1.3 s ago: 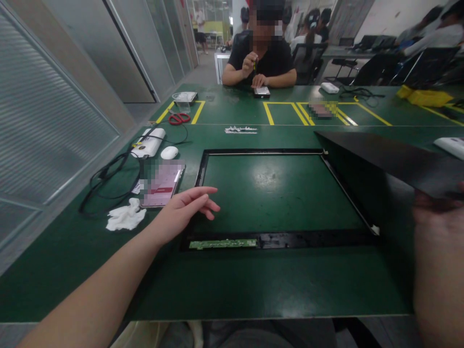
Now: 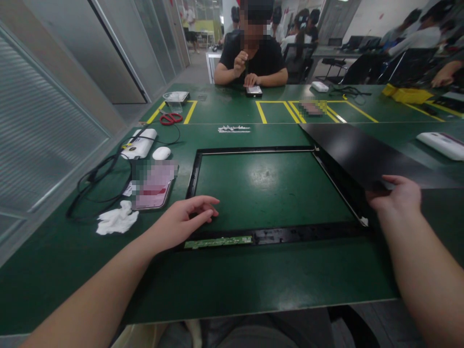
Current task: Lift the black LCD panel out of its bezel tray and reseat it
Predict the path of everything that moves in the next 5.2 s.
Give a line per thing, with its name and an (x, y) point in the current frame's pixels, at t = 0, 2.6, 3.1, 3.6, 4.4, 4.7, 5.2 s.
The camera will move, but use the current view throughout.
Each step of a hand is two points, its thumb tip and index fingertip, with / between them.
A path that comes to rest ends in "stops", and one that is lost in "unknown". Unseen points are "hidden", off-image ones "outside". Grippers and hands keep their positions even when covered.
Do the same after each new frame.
black LCD panel: (366, 157) (296, 177) (277, 187) (253, 184) (247, 184) (247, 185) (254, 189)
left hand: (216, 212)/(221, 205) (178, 170)/(200, 182) (201, 194)/(199, 186) (192, 187)/(187, 176) (184, 189)/(182, 176) (189, 189)/(186, 179) (198, 190)/(192, 188)

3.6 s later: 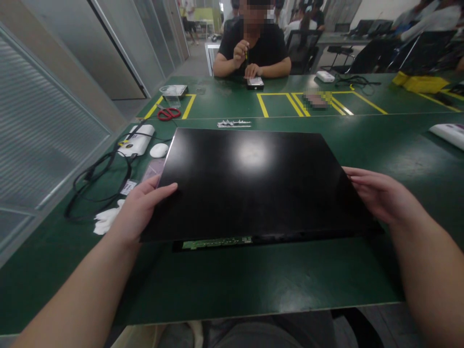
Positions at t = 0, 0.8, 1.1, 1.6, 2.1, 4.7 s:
left hand: (188, 186)/(184, 174) (180, 187)/(178, 174) (185, 188)/(182, 176) (195, 189)/(189, 186) (185, 182)/(187, 182) (179, 185)/(178, 171)
right hand: (347, 180)/(338, 170) (345, 176)/(338, 163) (351, 170)/(340, 162) (358, 165)/(346, 164) (351, 168)/(340, 168) (357, 166)/(344, 168)

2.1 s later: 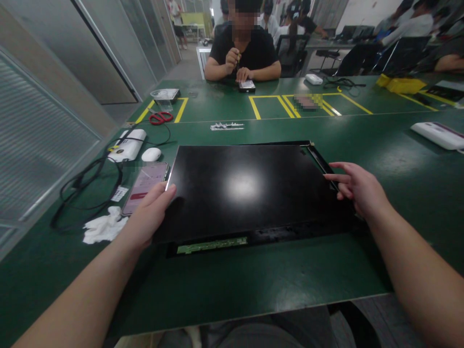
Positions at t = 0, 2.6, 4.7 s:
black LCD panel: (246, 189) (246, 182) (253, 182)
left hand: (178, 186)/(180, 187) (172, 190)/(171, 175) (191, 189)/(187, 178)

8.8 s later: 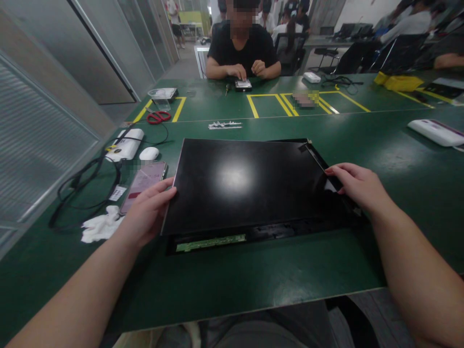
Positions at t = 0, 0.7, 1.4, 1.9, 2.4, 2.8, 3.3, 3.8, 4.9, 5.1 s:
black LCD panel: (246, 181) (249, 184) (251, 182) (251, 182) (253, 180) (258, 180) (260, 181) stops
left hand: (186, 193)/(186, 179) (185, 197)/(186, 181) (193, 198)/(191, 180) (192, 192)/(187, 178) (186, 191)/(188, 178) (186, 191)/(187, 180) (189, 198)/(191, 188) stops

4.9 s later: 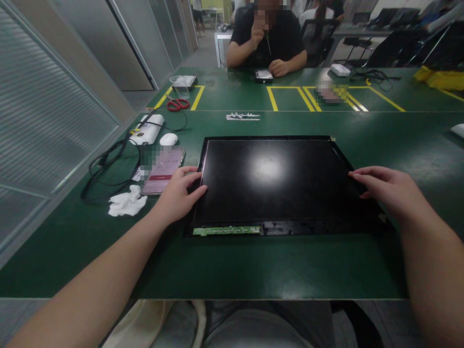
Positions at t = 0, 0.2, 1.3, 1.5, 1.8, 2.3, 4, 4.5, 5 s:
left hand: (207, 186)/(206, 178) (206, 187)/(206, 177) (205, 187)/(207, 176) (205, 187)/(207, 177) (200, 185)/(208, 178) (196, 183)/(207, 178) unknown

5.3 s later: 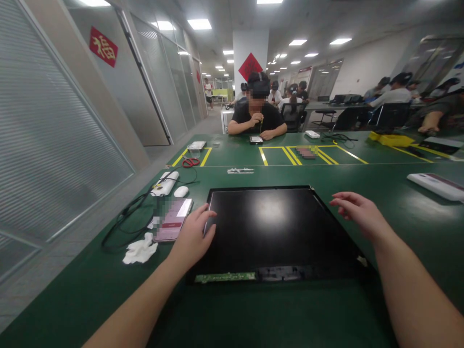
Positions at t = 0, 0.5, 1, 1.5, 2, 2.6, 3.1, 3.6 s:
left hand: (213, 224)/(216, 218) (211, 236)/(209, 223) (202, 229)/(207, 217) (210, 222)/(204, 214) (212, 226)/(206, 219) (214, 232)/(211, 225) (213, 232)/(205, 223) (208, 225)/(200, 217)
right hand: (332, 200)/(334, 200) (326, 224)/(324, 217) (327, 218)/(325, 217) (331, 215)/(330, 218) (331, 217)/(330, 219) (326, 221)/(327, 217) stops

